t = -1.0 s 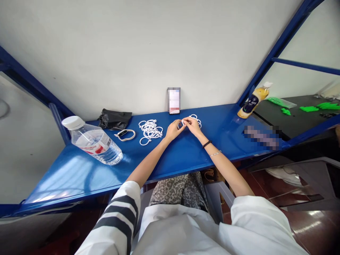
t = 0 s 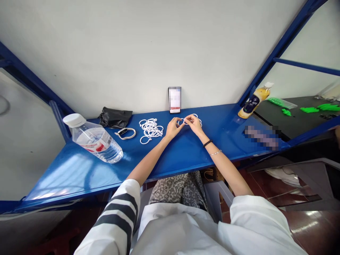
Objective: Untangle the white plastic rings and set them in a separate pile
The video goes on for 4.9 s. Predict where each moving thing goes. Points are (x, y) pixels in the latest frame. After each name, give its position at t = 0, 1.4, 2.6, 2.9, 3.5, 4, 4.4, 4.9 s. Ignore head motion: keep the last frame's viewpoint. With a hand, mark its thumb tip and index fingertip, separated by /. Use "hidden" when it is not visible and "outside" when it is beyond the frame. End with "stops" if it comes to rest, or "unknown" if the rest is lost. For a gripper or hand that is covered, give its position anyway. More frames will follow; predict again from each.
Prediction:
left hand: (185, 123)/(182, 122) (183, 121)/(182, 123) (180, 119)/(181, 125) (181, 118)/(181, 124) (185, 121)/(182, 118) (185, 121)/(181, 116) stops

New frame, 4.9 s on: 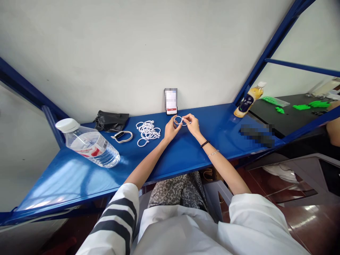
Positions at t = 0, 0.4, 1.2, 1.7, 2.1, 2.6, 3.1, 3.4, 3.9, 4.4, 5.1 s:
white plastic ring: (178, 120) (178, 121) (178, 123) (188, 120) (189, 120) hidden hidden hidden hidden hidden hidden
white plastic ring: hidden hidden hidden hidden (152, 124) (183, 123) (177, 124) stops
left hand: (182, 123)/(178, 116) (184, 124)/(178, 119) (184, 124)/(178, 123) (166, 122)/(167, 118) (159, 125)/(161, 122) (179, 127)/(184, 126) (177, 121)/(177, 120) (182, 125)/(178, 118) (181, 124)/(178, 119) (182, 125)/(176, 119) (183, 125)/(175, 120)
right hand: (183, 117)/(183, 119) (182, 118)/(181, 117) (182, 120)/(181, 119) (192, 118)/(190, 118) (193, 118)/(190, 117) (185, 123)/(180, 119) (179, 123)/(177, 121) (181, 121)/(181, 119) (181, 121)/(183, 124) (181, 122)/(179, 121) (181, 121)/(181, 120)

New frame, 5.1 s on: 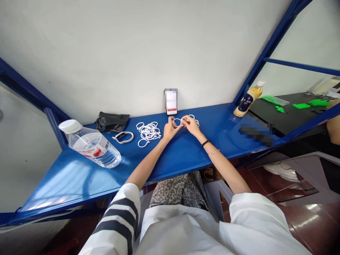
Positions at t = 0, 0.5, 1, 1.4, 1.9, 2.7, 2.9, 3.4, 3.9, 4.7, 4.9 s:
left hand: (184, 125)/(176, 121) (182, 124)/(176, 120) (181, 123)/(177, 117) (183, 125)/(176, 124) (180, 122)/(179, 129) (177, 119)/(177, 127) (179, 121)/(176, 129) (181, 126)/(181, 130) (179, 121)/(177, 122) stops
right hand: (182, 121)/(181, 121) (182, 120)/(181, 120) (182, 119)/(183, 121) (182, 120)/(181, 120) (181, 120)/(181, 121) (182, 119)/(182, 123) (181, 123)/(183, 125) (181, 126)/(182, 128) (180, 122)/(181, 124) (178, 126)/(178, 118) (177, 126)/(179, 119)

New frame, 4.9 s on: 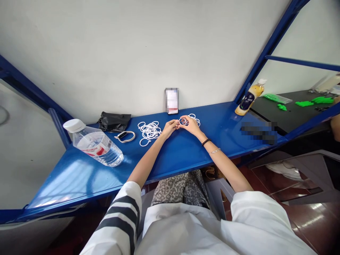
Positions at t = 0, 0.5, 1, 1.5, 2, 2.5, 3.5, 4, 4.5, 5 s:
left hand: (179, 120)/(179, 122) (181, 122)/(180, 123) (178, 120)/(178, 121) (178, 120)/(179, 122) (181, 123)/(183, 126) (181, 124)/(183, 126) (182, 122)/(182, 122) (184, 125)/(183, 123) (182, 121)/(183, 122) (180, 119)/(180, 126)
right hand: (178, 125)/(180, 118) (177, 126)/(181, 120) (178, 125)/(179, 122) (181, 121)/(181, 124) (182, 123)/(183, 125) (182, 124)/(184, 127) (181, 121)/(181, 121) (183, 121)/(186, 122) (182, 121)/(184, 120) (183, 120)/(181, 119)

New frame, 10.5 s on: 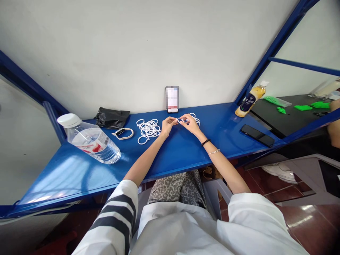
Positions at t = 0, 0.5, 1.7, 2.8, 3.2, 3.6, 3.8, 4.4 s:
left hand: (179, 120)/(176, 120) (179, 120)/(178, 119) (180, 121)/(179, 120) (180, 121)/(179, 121) (181, 121)/(181, 120) (182, 121)/(183, 121) (181, 120)/(182, 121) (180, 119)/(180, 122)

